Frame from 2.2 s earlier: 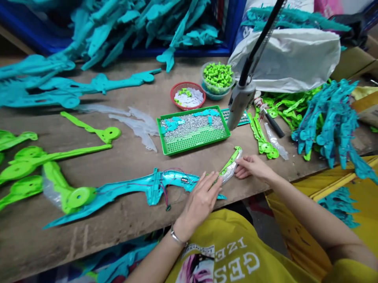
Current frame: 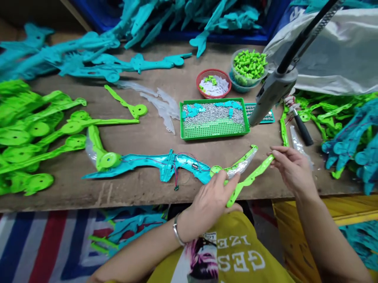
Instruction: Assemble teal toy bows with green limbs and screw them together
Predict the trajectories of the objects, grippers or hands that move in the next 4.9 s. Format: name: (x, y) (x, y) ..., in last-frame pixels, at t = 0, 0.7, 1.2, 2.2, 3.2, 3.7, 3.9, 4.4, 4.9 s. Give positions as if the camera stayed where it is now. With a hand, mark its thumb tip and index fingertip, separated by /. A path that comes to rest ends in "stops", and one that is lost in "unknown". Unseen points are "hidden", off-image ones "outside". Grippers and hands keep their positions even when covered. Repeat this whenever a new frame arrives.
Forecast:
teal toy bow body: (168, 165) (168, 165) (168, 165) (168, 165) (168, 165) (159, 165) (158, 165) (166, 176) (166, 174)
green bow limb cover: (250, 178) (239, 163) (242, 161) (242, 158) (247, 156) (237, 169) (237, 169) (239, 165) (234, 166)
left hand: (238, 202)/(239, 175) (228, 178)/(231, 165) (230, 180)/(235, 163) (231, 179)/(235, 161) (237, 178)/(241, 157) (222, 178)/(222, 166) (218, 180)/(219, 172) (217, 179)/(222, 169) (219, 173)/(219, 171)
right hand: (275, 150)/(273, 147) (253, 147)/(254, 145) (252, 148)/(255, 147) (251, 149)/(256, 146) (244, 150)/(250, 149) (243, 161)/(246, 158) (242, 162)/(245, 157) (235, 166)/(238, 160) (219, 175)/(223, 170)

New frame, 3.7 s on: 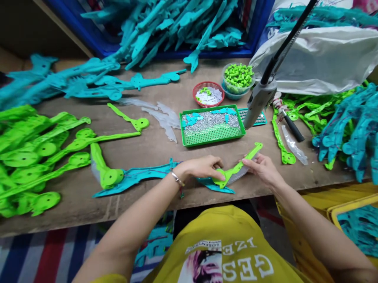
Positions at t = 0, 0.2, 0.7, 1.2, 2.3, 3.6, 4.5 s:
teal toy bow body: (165, 171) (164, 172) (173, 181) (173, 180) (161, 162) (166, 166) (166, 166)
green bow limb cover: (237, 167) (238, 167) (240, 163) (237, 165) (228, 160) (223, 161) (223, 162)
gray electric screwdriver: (259, 101) (259, 101) (259, 101) (259, 101) (259, 101) (235, 101) (244, 105)
left hand: (225, 178)/(224, 168) (222, 180)/(222, 173) (220, 179)/(224, 170) (221, 174)/(221, 172) (212, 166)/(214, 165) (209, 181)/(213, 168) (218, 180)/(208, 163)
right hand: (242, 160)/(245, 158) (242, 161)/(244, 156) (235, 165)/(238, 160) (221, 175)/(225, 171) (250, 160)/(256, 153) (211, 108)/(217, 105) (217, 111)/(220, 108)

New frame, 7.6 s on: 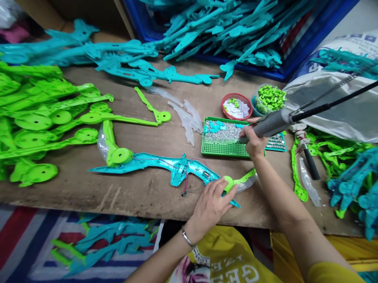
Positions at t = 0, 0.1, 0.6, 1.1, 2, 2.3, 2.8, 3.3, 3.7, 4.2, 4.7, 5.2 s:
teal toy bow body: (180, 169) (180, 169) (180, 169) (180, 169) (180, 169) (180, 169) (180, 169) (180, 169) (179, 171) (187, 171) (215, 188) (213, 191)
green bow limb cover: (240, 181) (240, 181) (243, 178) (238, 182) (240, 181) (243, 178) (243, 179) (244, 179) (242, 182) (254, 180) (272, 189) (273, 192)
gray electric screwdriver: (272, 124) (277, 126) (311, 177) (297, 164) (271, 130) (324, 138) (324, 155) (313, 148) (283, 146) (275, 143) stops
left hand: (231, 203)/(237, 187) (231, 203)/(237, 187) (236, 205)/(238, 187) (236, 205)/(237, 186) (236, 206)/(237, 186) (236, 205)/(237, 186) (234, 201)/(237, 186) (236, 204)/(238, 186) (230, 211)/(229, 197) (184, 197)/(188, 184) (215, 190)/(224, 185) (222, 188)/(224, 186)
right hand: (246, 125)/(251, 122) (249, 126)/(254, 123) (268, 170)/(274, 165) (259, 168)/(261, 159) (242, 138)/(246, 135) (275, 141)/(281, 134) (286, 151)/(293, 148) (277, 152)/(282, 149) (253, 150)/(259, 143) (231, 199)/(230, 188) (253, 211)/(249, 209) (228, 211)/(217, 206)

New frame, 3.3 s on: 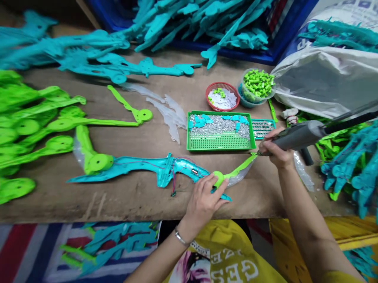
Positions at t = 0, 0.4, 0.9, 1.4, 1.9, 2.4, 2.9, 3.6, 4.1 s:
teal toy bow body: (165, 169) (165, 171) (176, 170) (205, 184) (204, 188) (205, 188) (203, 183) (202, 182) (202, 180)
green bow limb cover: (234, 173) (226, 183) (241, 180) (261, 187) (263, 192) (261, 186) stops
gray electric screwdriver: (297, 137) (263, 137) (253, 134) stops
left hand: (227, 199)/(227, 182) (218, 208)/(215, 195) (171, 198)/(173, 185) (202, 189)/(211, 183) (210, 185)/(212, 183) (206, 187)/(209, 185) (205, 193)/(205, 192) (204, 194)/(205, 193) (209, 195)/(206, 191)
right hand: (264, 143)/(269, 139) (236, 143)/(243, 135) (221, 195)/(219, 184) (243, 205)/(238, 204) (218, 207)/(206, 204) (215, 206)/(205, 205) (214, 199)/(218, 196) (213, 191)/(206, 187) (210, 187)/(212, 186)

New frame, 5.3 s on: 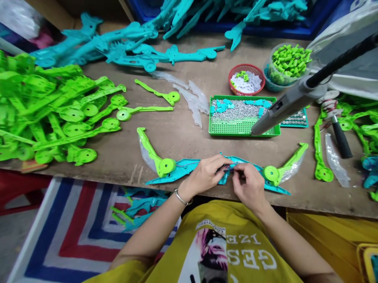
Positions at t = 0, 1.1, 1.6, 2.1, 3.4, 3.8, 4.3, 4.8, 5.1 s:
teal toy bow body: (224, 169) (227, 166) (229, 166) (232, 164) (220, 163) stops
left hand: (223, 167)/(233, 164) (231, 166)/(235, 155) (233, 165)/(234, 159) (234, 164)/(233, 164) (226, 182)/(234, 172) (226, 182)/(234, 171) (225, 181)/(235, 170) (229, 181)/(235, 168) (230, 182)/(234, 169)
right hand: (238, 173)/(233, 171) (233, 158)/(236, 147) (243, 153)/(238, 152) (248, 167)/(242, 168) (235, 160)/(234, 160) (235, 159)/(232, 158) (229, 154)/(231, 155) (244, 151)/(243, 151) (240, 156)/(242, 157)

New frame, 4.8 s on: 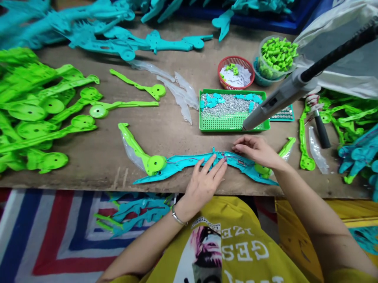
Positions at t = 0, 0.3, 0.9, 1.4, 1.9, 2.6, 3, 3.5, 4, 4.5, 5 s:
left hand: (222, 178)/(227, 164) (223, 178)/(227, 166) (222, 177)/(227, 166) (228, 177)/(231, 161) (228, 178)/(229, 166) (227, 179)/(227, 164) (229, 177)/(229, 160) (231, 179)/(233, 161) (230, 177)/(231, 161) (228, 173)/(234, 160) (229, 175)/(231, 163)
right hand: (236, 146)/(235, 147) (233, 152)/(235, 152) (246, 166)/(246, 165) (243, 165)/(242, 164) (239, 164)/(238, 163) (228, 155)/(227, 157) (231, 154)/(226, 157) (244, 164)/(242, 160) (243, 164)/(241, 166) (243, 169)/(238, 171) (253, 162)/(252, 161)

